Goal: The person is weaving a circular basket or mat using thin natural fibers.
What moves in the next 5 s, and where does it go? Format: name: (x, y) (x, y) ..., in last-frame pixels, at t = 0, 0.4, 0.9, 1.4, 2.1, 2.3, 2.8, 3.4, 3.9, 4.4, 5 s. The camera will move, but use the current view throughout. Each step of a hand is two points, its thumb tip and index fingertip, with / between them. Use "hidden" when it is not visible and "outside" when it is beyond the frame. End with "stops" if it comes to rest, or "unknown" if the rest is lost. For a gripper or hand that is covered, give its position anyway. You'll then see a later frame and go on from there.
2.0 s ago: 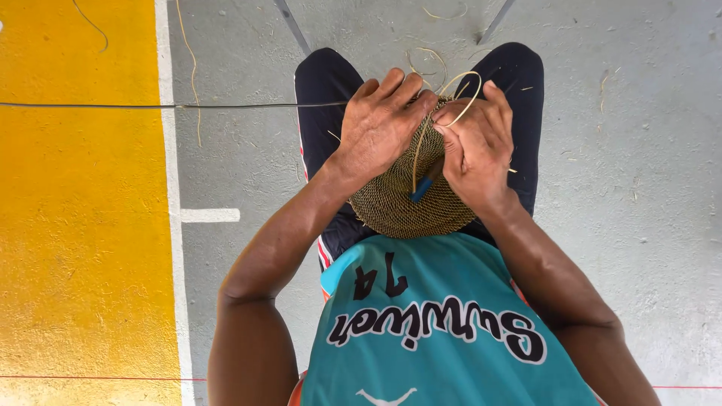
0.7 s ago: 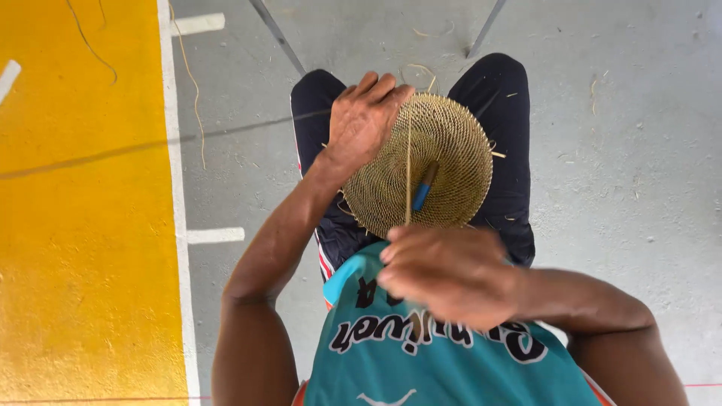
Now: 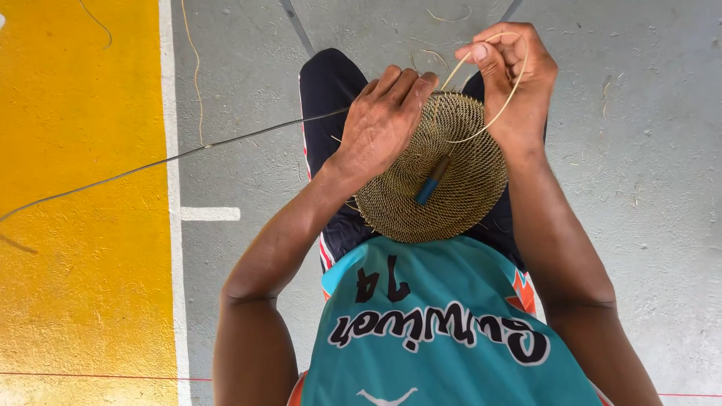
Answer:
pale weaving fiber strip: (522, 68) (519, 67) (479, 107) (502, 40) (468, 7) (457, 15) (419, 203) (447, 160) (512, 97) (499, 61) (490, 23)
long dark core strand: (180, 155) (180, 155) (180, 155) (178, 143) (182, 139) (182, 142) (180, 151) (180, 128) (182, 167) (181, 154) (185, 143)
left hand: (422, 102)/(429, 78) (420, 102)/(428, 76) (419, 103)/(428, 76) (423, 107)/(427, 95) (426, 106)/(441, 85) (422, 106)/(439, 84) (418, 98)/(430, 82) (420, 108)/(431, 88) (425, 107)/(441, 72) (423, 105)/(426, 87) (429, 108)/(433, 92)
right hand: (477, 43)/(481, 38) (471, 42)/(475, 37) (440, 82)/(441, 78) (453, 110)/(451, 111) (433, 113)/(439, 101) (435, 134)/(427, 135) (382, 331)/(390, 335) (471, 72)/(467, 59) (451, 72)/(456, 65) (459, 90)/(457, 83) (448, 75)/(450, 77)

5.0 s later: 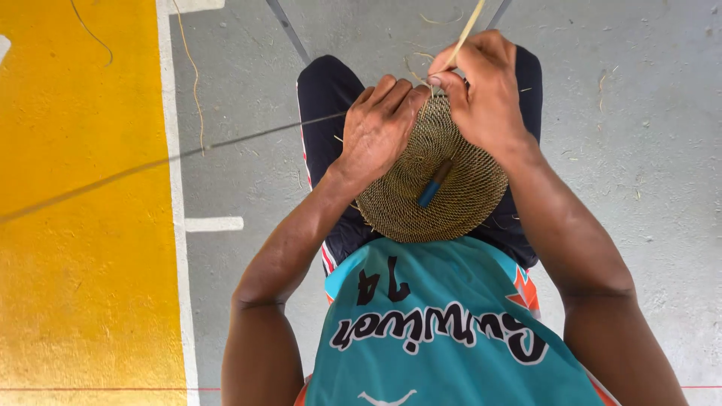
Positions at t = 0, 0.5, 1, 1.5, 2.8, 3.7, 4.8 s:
pale weaving fiber strip: (472, 23) (453, 17) (411, 163) (423, 194) (494, 68) (505, 74) (474, 149)
long dark core strand: (180, 156) (182, 149) (175, 162) (174, 148) (179, 169) (178, 139) (181, 145)
left hand: (418, 109)/(421, 93) (414, 106)/(428, 83) (411, 102)/(421, 83) (401, 92)/(409, 82) (420, 117)/(434, 79) (408, 116)/(401, 107) (416, 120)/(411, 104)
right hand: (434, 75)/(437, 78) (422, 111)/(425, 104) (381, 241)/(388, 239) (490, 161)/(486, 160) (440, 93)/(443, 100) (442, 95)/(444, 101) (431, 102)/(424, 96)

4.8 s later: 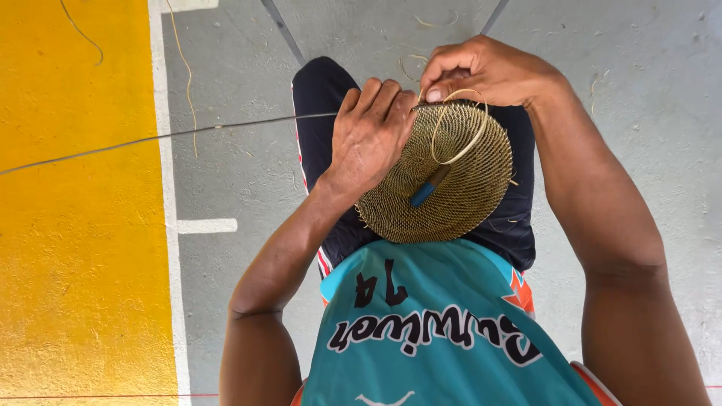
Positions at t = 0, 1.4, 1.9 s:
pale weaving fiber strip: (472, 141) (516, 87) (522, 82)
long dark core strand: (175, 134) (177, 163) (175, 136)
left hand: (413, 111)/(409, 95) (423, 126)/(410, 118) (425, 122)/(398, 102)
right hand: (428, 94)/(421, 87) (461, 112)/(474, 111) (461, 113)/(453, 102)

